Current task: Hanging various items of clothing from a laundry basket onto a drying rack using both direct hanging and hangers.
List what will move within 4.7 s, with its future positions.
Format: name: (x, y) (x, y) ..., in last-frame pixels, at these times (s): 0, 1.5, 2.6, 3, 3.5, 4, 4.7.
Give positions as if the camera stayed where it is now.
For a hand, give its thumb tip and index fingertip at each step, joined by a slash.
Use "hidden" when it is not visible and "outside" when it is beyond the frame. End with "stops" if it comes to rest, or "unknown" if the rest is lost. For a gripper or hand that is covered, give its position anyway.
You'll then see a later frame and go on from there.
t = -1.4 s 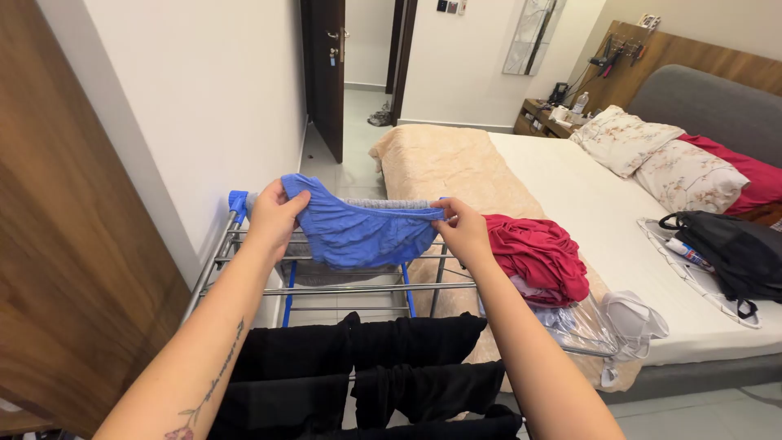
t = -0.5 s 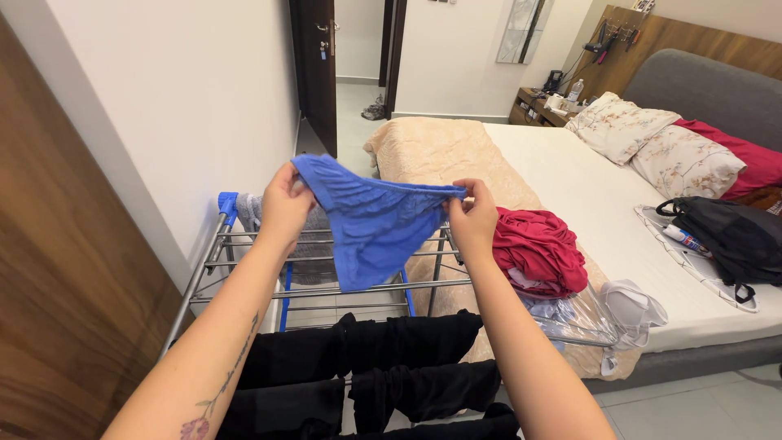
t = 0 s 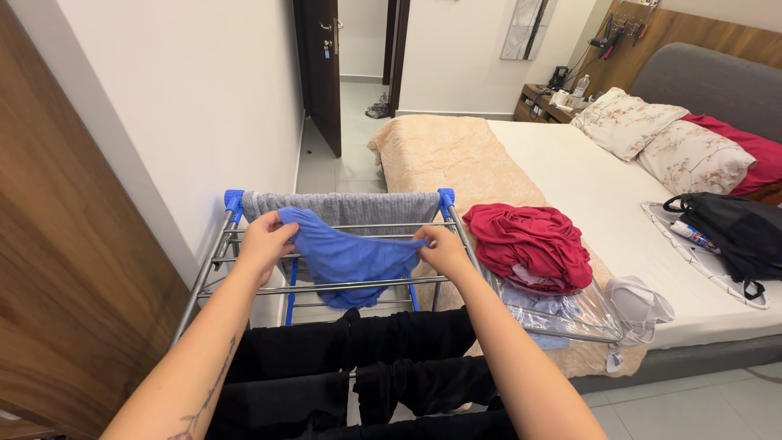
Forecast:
blue underwear: (354, 259) (354, 267) (372, 294) (412, 289) (425, 282) stops
left hand: (296, 225)/(298, 219) (291, 255)/(286, 262) (326, 308)/(333, 264) (371, 300)/(369, 277) (259, 392)/(230, 371) unknown
right hand: (419, 250)/(415, 242) (426, 230)/(417, 238) (431, 289)/(427, 281) (474, 279)/(459, 272) (284, 341)/(271, 339) outside outside

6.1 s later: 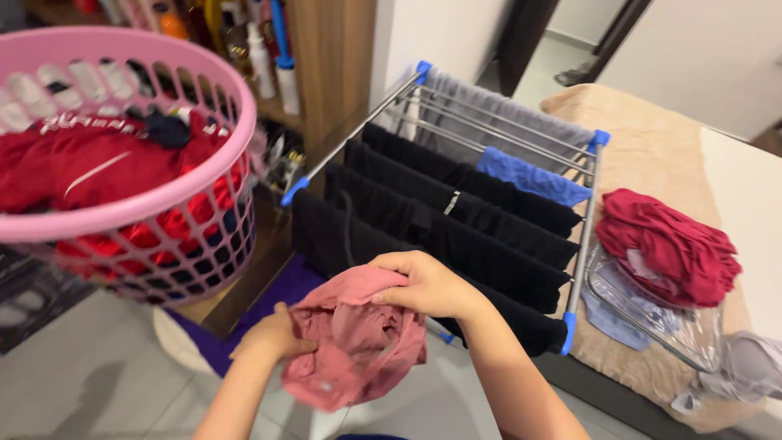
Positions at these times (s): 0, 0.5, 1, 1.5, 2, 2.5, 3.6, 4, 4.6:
pink shorts: (357, 336) (305, 394) (239, 421) (270, 439) (323, 378) (333, 399) (395, 307) (492, 162) (511, 26)
left hand: (315, 349)/(279, 312) (180, 391)/(172, 401) outside outside/(220, 416) (302, 365)/(299, 342) (254, 332)/(261, 335) (320, 271)/(341, 221) (453, 62)/outside (478, 3)/outside
right hand: (379, 300)/(367, 281) (391, 360)/(340, 335) (351, 335)/(338, 325) (322, 372)/(311, 373) (345, 414)/(347, 359) (410, 375)/(412, 375) (503, 285)/(468, 278) (634, 82)/(593, 78) outside

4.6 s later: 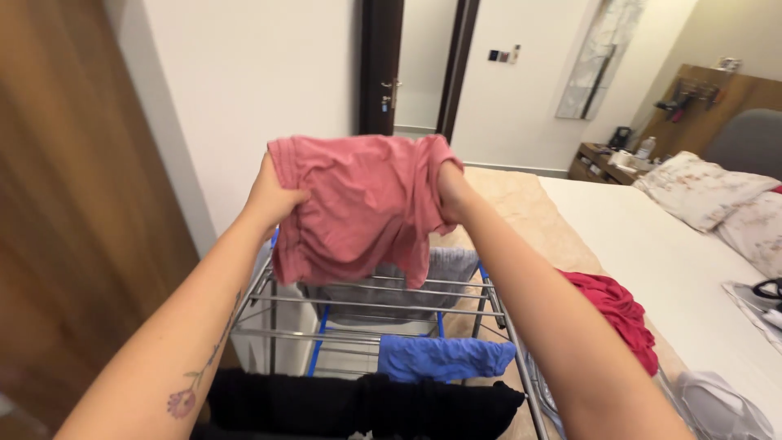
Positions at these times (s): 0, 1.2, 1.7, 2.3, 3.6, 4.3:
pink shorts: (357, 208) (344, 286) (317, 263) (335, 280) (346, 309) (350, 298)
left hand: (309, 193)/(292, 152) (307, 299)/(317, 257) (268, 237)/(274, 231) (308, 259)/(306, 223) (292, 257)/(286, 240) (289, 260)/(309, 252)
right hand: (443, 137)/(403, 156) (348, 297)/(350, 295) (379, 243)/(363, 238) (381, 278)/(376, 272) (413, 258)/(419, 239) (406, 260)/(398, 255)

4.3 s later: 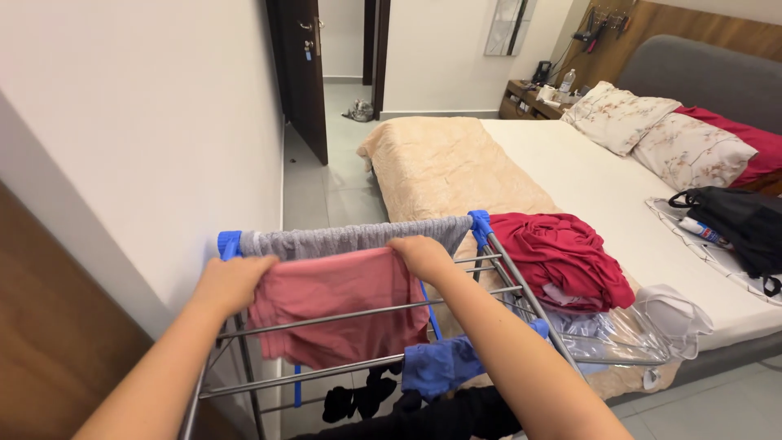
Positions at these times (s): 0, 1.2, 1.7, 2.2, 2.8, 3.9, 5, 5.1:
pink shorts: (340, 306) (348, 289) stops
small navy dotted garment: hidden hidden hidden hidden hidden (676, 424) (377, 332) (366, 331)

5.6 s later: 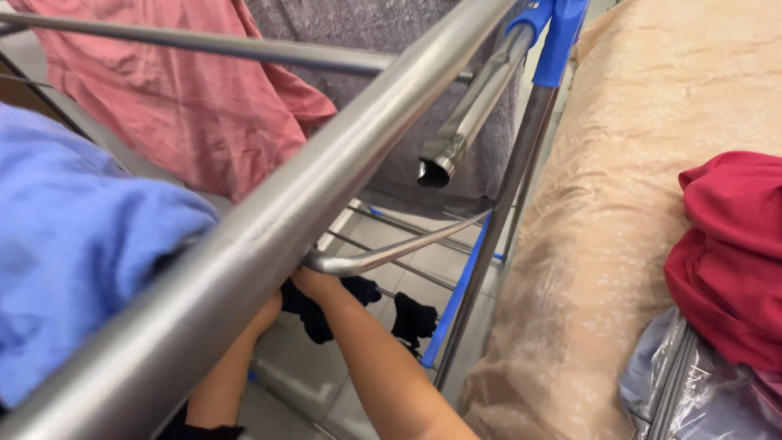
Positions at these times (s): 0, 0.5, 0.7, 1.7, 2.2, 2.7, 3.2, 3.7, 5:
small navy dotted garment: (297, 297) (295, 272) (300, 264) hidden hidden hidden hidden hidden hidden
left hand: (277, 288)/(278, 254) (300, 306)/(303, 276) (305, 303)/(307, 272) outside outside unknown
right hand: (286, 254)/(281, 239) (312, 266)/(319, 248) (318, 265)/(324, 252) outside unknown

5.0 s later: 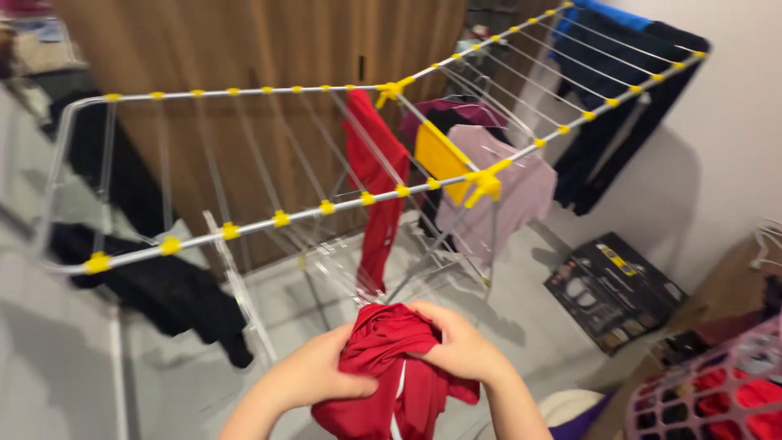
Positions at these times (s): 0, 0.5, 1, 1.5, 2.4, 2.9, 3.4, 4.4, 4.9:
red jersey with white stripes: (393, 370) outside outside (163, 437) outside outside (209, 439) outside outside
white wire hanger: hidden hidden hidden hidden (246, 304) (272, 306) (288, 299) (361, 383) outside
left hand: (369, 384)/(373, 339) (134, 414)/(185, 372) outside/(5, 356) (139, 431)/(120, 410) (122, 416)/(122, 392) (139, 402)/(145, 381) (194, 380)/(197, 355) (317, 396)/(308, 368) (261, 426)/(256, 433)
right hand: (407, 345)/(398, 317) (285, 394)/(268, 350) (224, 366)/(203, 353) (158, 336)/(141, 336) (227, 253)/(237, 252) (243, 250)/(248, 249) (266, 255)/(268, 256) (373, 317)/(374, 320) (247, 402)/(255, 415)

